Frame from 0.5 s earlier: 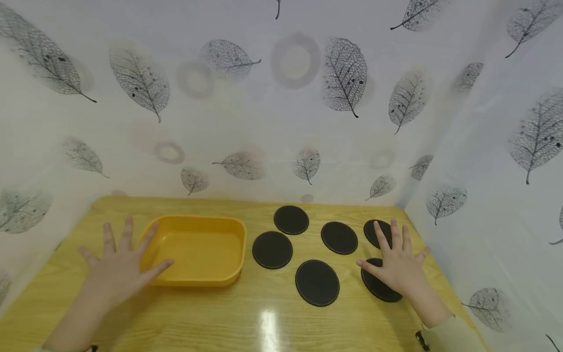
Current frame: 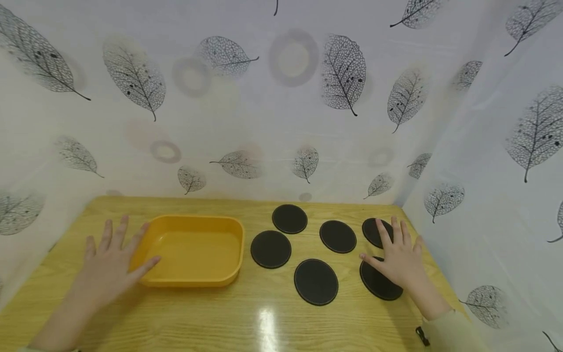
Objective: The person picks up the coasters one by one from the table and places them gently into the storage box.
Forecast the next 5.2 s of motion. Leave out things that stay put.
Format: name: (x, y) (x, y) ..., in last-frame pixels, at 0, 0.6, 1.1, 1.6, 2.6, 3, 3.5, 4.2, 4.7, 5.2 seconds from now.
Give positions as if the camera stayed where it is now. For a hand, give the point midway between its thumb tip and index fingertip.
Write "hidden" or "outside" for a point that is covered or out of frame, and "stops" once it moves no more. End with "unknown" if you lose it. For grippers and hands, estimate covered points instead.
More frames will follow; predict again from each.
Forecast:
round black coaster: (377, 233) (377, 233) (377, 233) (380, 232) (380, 232) (379, 232) (367, 222) (319, 218) (279, 221) (232, 237)
right hand: (369, 236) (382, 225) (386, 223) (384, 228) (381, 232) (381, 232) (369, 222) (320, 216) (280, 220) (234, 235)

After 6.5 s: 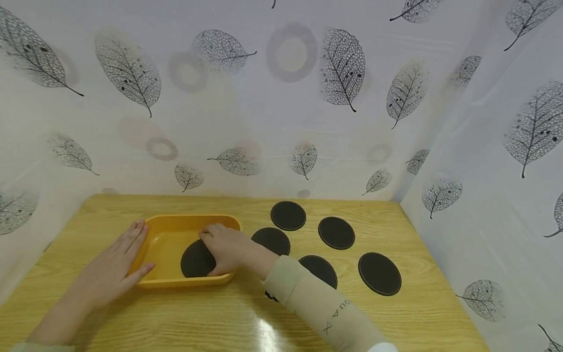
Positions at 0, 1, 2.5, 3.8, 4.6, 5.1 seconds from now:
round black coaster: (379, 274) (379, 274) (379, 274) (380, 272) (370, 265) (341, 247)
right hand: (201, 255) (252, 231) (375, 257) (377, 273) (369, 263) (341, 245)

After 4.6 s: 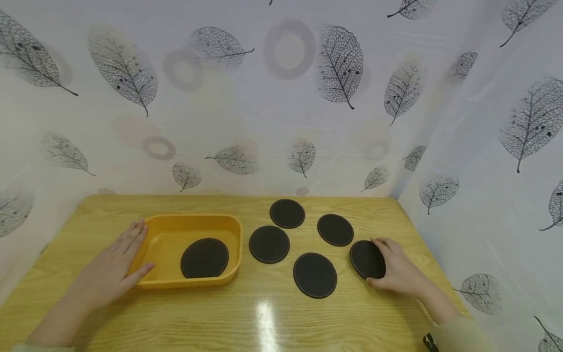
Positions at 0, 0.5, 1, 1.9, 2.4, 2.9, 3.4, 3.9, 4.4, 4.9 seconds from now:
round black coaster: (369, 261) (340, 244) (306, 231) (241, 223) (212, 233) (201, 251) (204, 256) stops
right hand: (368, 259) (340, 242) (305, 230) (243, 222) (213, 232) (201, 248) (201, 254) (203, 246) (237, 226) (281, 213)

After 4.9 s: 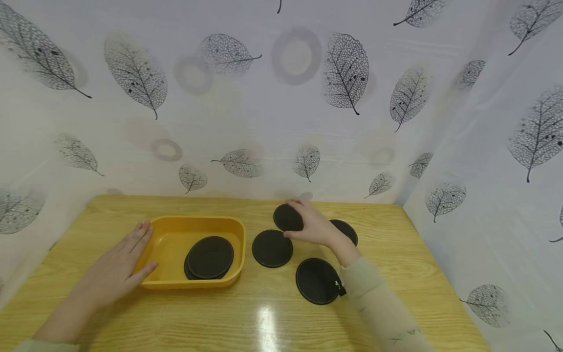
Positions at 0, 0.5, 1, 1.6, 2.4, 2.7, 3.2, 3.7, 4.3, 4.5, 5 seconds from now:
round black coaster: (340, 236) (340, 236) (340, 236) (339, 235) (338, 235) (338, 235) (334, 232) (321, 226) (284, 217) (267, 218) (224, 232)
right hand: (285, 217) (321, 216) (341, 223) (342, 233) (339, 234) (339, 234) (336, 230) (324, 225) (285, 217) (269, 218) (228, 232)

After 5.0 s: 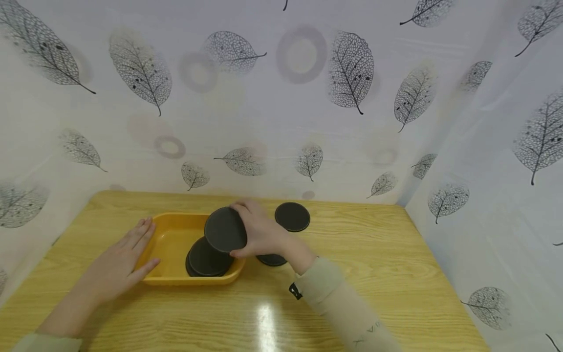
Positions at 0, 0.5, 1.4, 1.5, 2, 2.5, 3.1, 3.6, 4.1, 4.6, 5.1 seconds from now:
round black coaster: (226, 230) (209, 248) (210, 255) stops
right hand: (230, 230) (211, 245) (209, 252) (209, 251) (218, 246) (258, 239) (295, 249) (312, 265) (318, 275) stops

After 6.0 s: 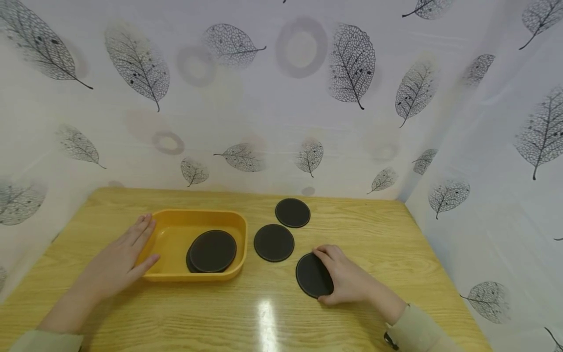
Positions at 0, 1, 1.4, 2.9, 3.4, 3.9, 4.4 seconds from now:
round black coaster: (317, 276) (289, 248) (258, 235) (211, 246) (212, 252) stops
right hand: (316, 273) (287, 246) (259, 234) (210, 245) (211, 250) (209, 250) (211, 241)

